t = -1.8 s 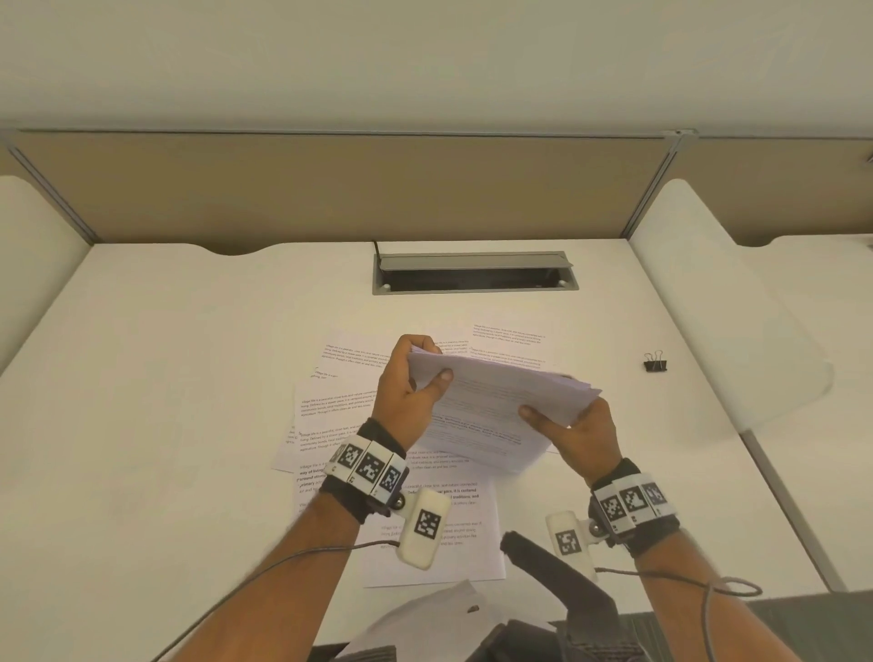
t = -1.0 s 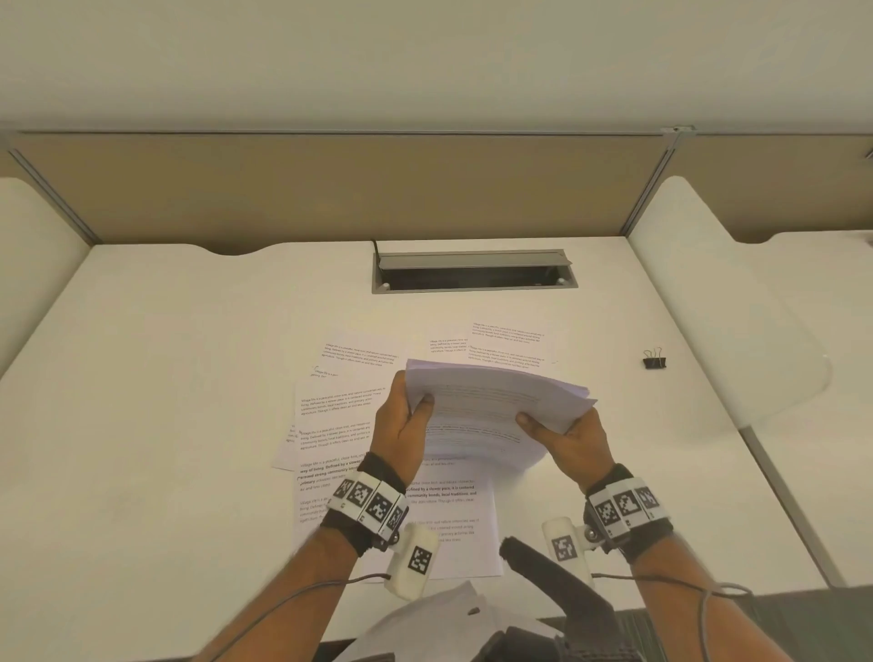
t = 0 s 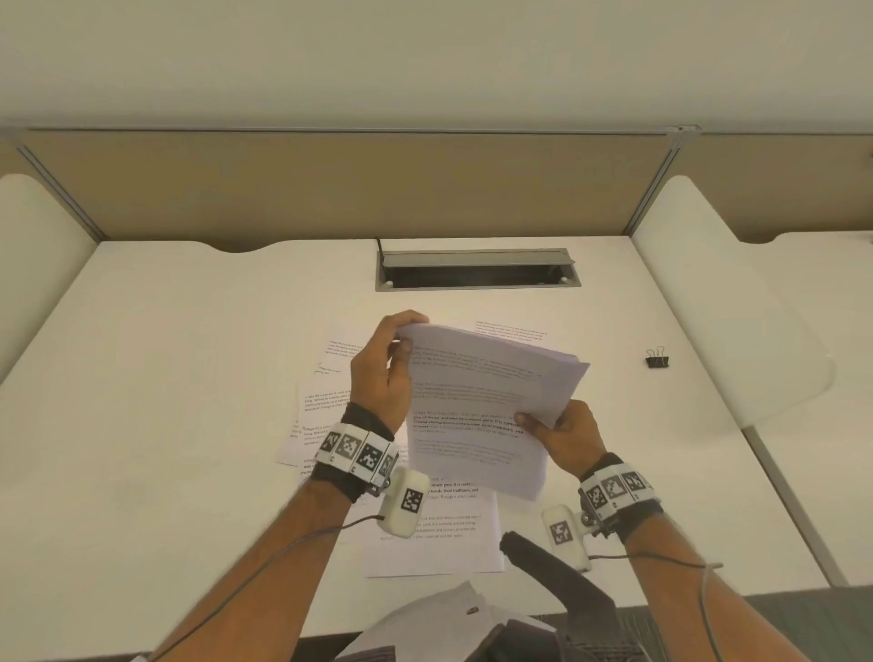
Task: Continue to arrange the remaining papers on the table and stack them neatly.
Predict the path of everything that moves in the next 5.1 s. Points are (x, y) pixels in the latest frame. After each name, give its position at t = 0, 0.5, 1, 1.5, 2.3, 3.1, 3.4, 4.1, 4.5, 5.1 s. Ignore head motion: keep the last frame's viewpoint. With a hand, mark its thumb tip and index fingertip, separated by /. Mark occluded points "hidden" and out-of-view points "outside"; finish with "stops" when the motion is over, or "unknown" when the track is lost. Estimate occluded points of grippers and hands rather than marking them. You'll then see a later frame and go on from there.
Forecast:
stack of printed papers: (486, 407) (446, 436) (416, 478) (418, 479) (409, 477) (406, 483) (407, 484) (403, 472) (446, 424) (473, 407)
printed paper sheet: (513, 332) (513, 332) (512, 368) (531, 356) (395, 443) hidden hidden hidden hidden hidden
printed paper sheet: (453, 342) (453, 342) (453, 342) (453, 342) (453, 342) (512, 375) (513, 353) (389, 456) hidden hidden
left hand: (409, 339)/(421, 321) (408, 434)/(407, 416) (386, 482)/(379, 469) (389, 489)/(383, 469) (392, 487)/(384, 470) (384, 494)/(376, 475) (366, 466)/(374, 463) (383, 492)/(372, 469) (419, 448)/(414, 420) (434, 409)/(416, 373)
right hand: (518, 416)/(519, 407) (481, 434)/(480, 419) (526, 409)/(570, 410) (561, 399)/(574, 393) (456, 470)/(469, 468) (557, 398)/(573, 386) (565, 390)/(576, 374) (458, 466)/(477, 464) (483, 425)/(481, 408) (514, 413)/(521, 390)

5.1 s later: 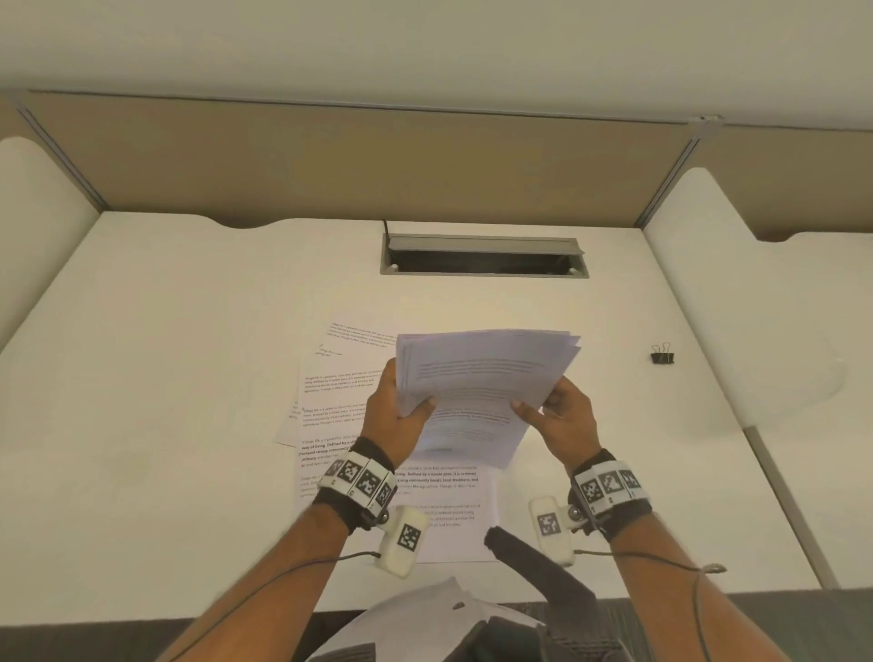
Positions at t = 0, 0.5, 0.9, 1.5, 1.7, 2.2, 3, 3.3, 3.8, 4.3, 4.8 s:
stack of printed papers: (475, 396) (471, 390) (475, 392) (477, 394) (477, 394) (477, 395) (477, 398) (475, 391) (481, 392) (481, 389) (494, 394)
left hand: (435, 395)/(419, 358) (418, 382)/(412, 342) (414, 342)/(415, 353) (416, 344)/(415, 344) (406, 346)/(419, 347) (401, 345)/(418, 348) (426, 394)/(419, 364) (405, 388)/(415, 371) (415, 366)/(413, 322) (406, 347)/(424, 330) (411, 317)/(406, 282)

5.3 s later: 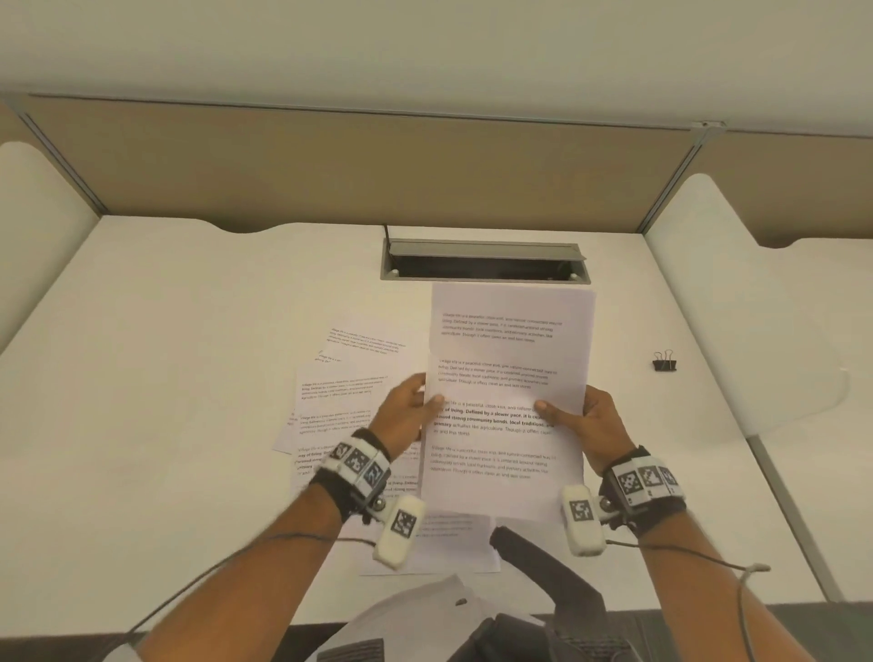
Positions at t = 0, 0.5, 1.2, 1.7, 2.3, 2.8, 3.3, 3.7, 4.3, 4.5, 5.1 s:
stack of printed papers: (506, 403) (499, 409) (539, 444) (540, 459) (508, 443) (489, 454) (488, 441) (484, 440) (490, 437) (480, 432) (462, 430)
printed paper sheet: (436, 532) (436, 532) (422, 469) (422, 443) (482, 439) (472, 450) hidden hidden hidden hidden hidden
printed paper sheet: (341, 426) (341, 426) (341, 426) (341, 426) (341, 426) (341, 426) (343, 451) (338, 451) (319, 422) (387, 414) (389, 394)
left hand: (443, 395)/(447, 380) (440, 409)/(436, 392) (396, 471)/(362, 419) (420, 426)/(413, 412) (447, 422)/(432, 402) (451, 430)/(421, 400) (344, 464)/(307, 430) (325, 448)/(286, 410) (399, 401)/(407, 380) (400, 409)/(400, 397) (424, 425)/(398, 393)
right hand: (537, 407)/(538, 395) (531, 414)/(532, 396) (566, 451)/(568, 432) (559, 465)/(569, 441) (528, 447)/(524, 423) (544, 419)/(517, 421) (520, 450)/(520, 422) (514, 452)/(515, 423) (508, 446)/(510, 419) (504, 439)/(506, 413) (499, 415)/(491, 405)

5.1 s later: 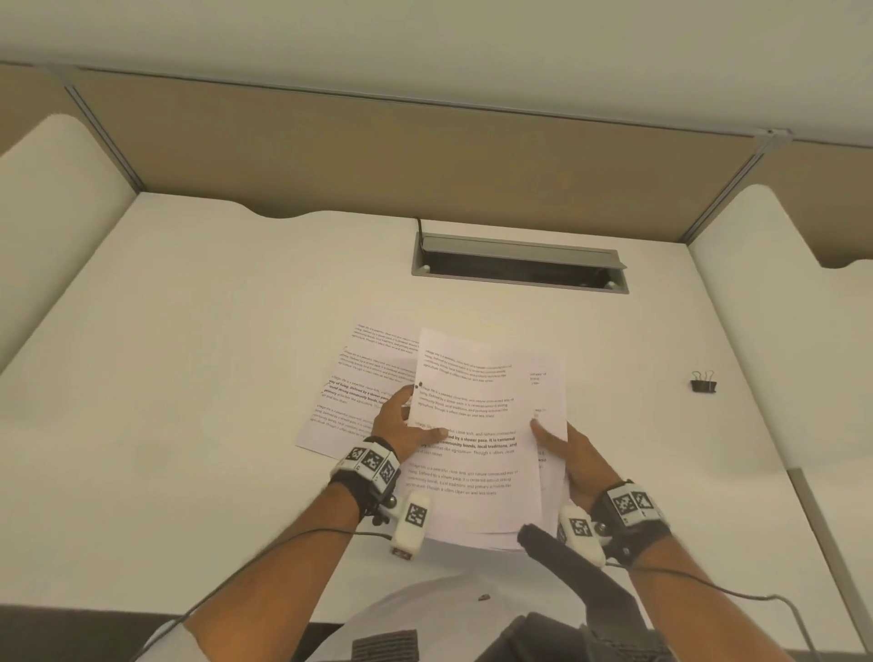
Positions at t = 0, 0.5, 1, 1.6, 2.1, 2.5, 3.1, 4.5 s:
stack of printed papers: (491, 440) (490, 426) (495, 427) (503, 407) (503, 388) (520, 390) (527, 404) (530, 404)
printed paper sheet: (366, 388) (379, 387) (385, 355) (485, 394) (493, 380) (525, 385) (541, 413) hidden
left hand: (454, 432)/(426, 394) (363, 413)/(328, 376) (385, 364)/(373, 346) (453, 408)/(418, 370) (457, 395)/(439, 368) (466, 399)/(451, 372) (460, 388)/(453, 360) (465, 405)/(458, 356)
right hand: (531, 427)/(522, 415) (522, 434)/(526, 409) (524, 428)/(530, 411) (529, 414)/(526, 395) (549, 388)/(534, 382) (556, 411)/(562, 394) (557, 425)/(562, 407) (565, 424)/(568, 406)

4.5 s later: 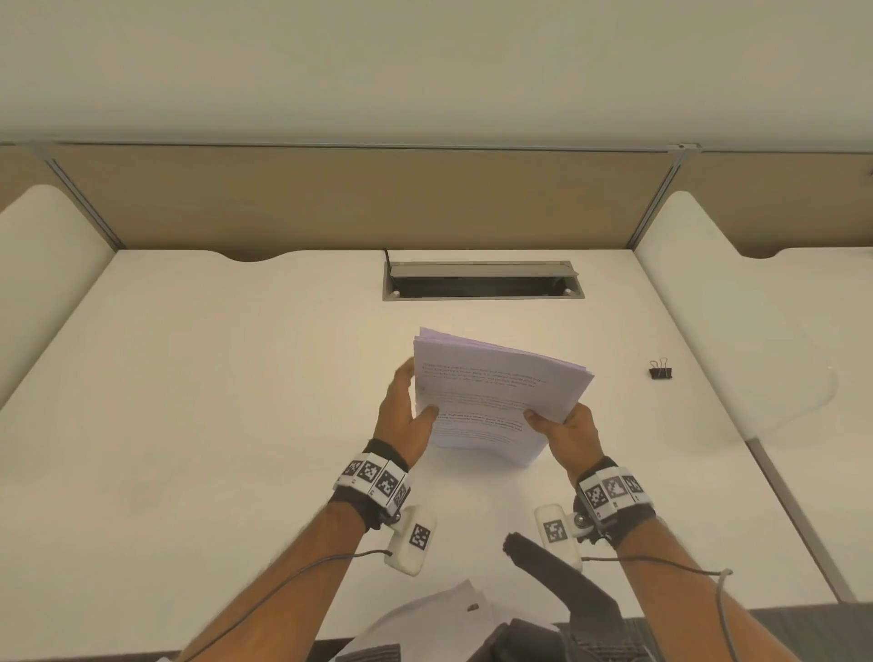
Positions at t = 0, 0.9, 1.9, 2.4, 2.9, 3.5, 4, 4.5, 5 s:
left hand: (435, 406)/(424, 361) (440, 335)/(434, 332) (426, 379)/(433, 361) (423, 375)/(430, 368) (423, 376)/(427, 369) (435, 335)/(452, 310) (431, 329)/(448, 320) stops
right hand: (528, 412)/(529, 396) (554, 364)/(532, 375) (525, 392)/(531, 378) (528, 398)/(533, 381) (522, 410)/(528, 393) (521, 412)/(528, 389) (519, 412)/(527, 389) (560, 352)/(548, 334) (553, 359)/(539, 344)

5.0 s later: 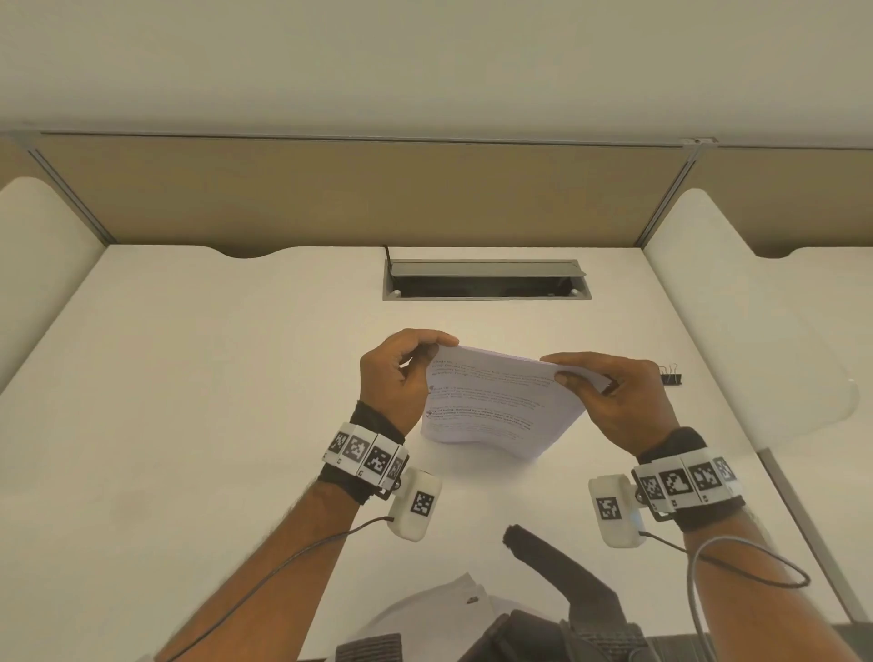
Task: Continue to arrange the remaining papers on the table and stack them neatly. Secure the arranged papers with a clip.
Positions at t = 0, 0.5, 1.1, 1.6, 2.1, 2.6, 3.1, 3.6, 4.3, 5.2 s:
stack of printed papers: (499, 401) (502, 408) (500, 413) (506, 461) (502, 478) (517, 474) (559, 452) (578, 442) (574, 443) (575, 452)
black binder clip: (670, 378) (670, 378) (670, 378) (670, 378) (670, 378) (671, 364) (672, 370) (668, 354) (635, 380) (619, 365)
left hand: (430, 345)/(449, 340) (440, 354)/(440, 324) (442, 360)/(454, 334) (444, 370)/(454, 350) (469, 401)/(464, 393) (492, 398)/(487, 394) (527, 385)/(520, 382) (551, 376)/(549, 371) (565, 382)/(563, 377) (564, 391)/(583, 366)
right hand: (563, 376)/(548, 361) (562, 370)/(548, 355) (567, 373)/(554, 356) (560, 391)/(549, 371) (554, 413)/(549, 396) (670, 374)/(671, 365) (669, 372)/(672, 366) (667, 358)/(669, 343) (635, 395)/(630, 373) (618, 379)/(637, 366)

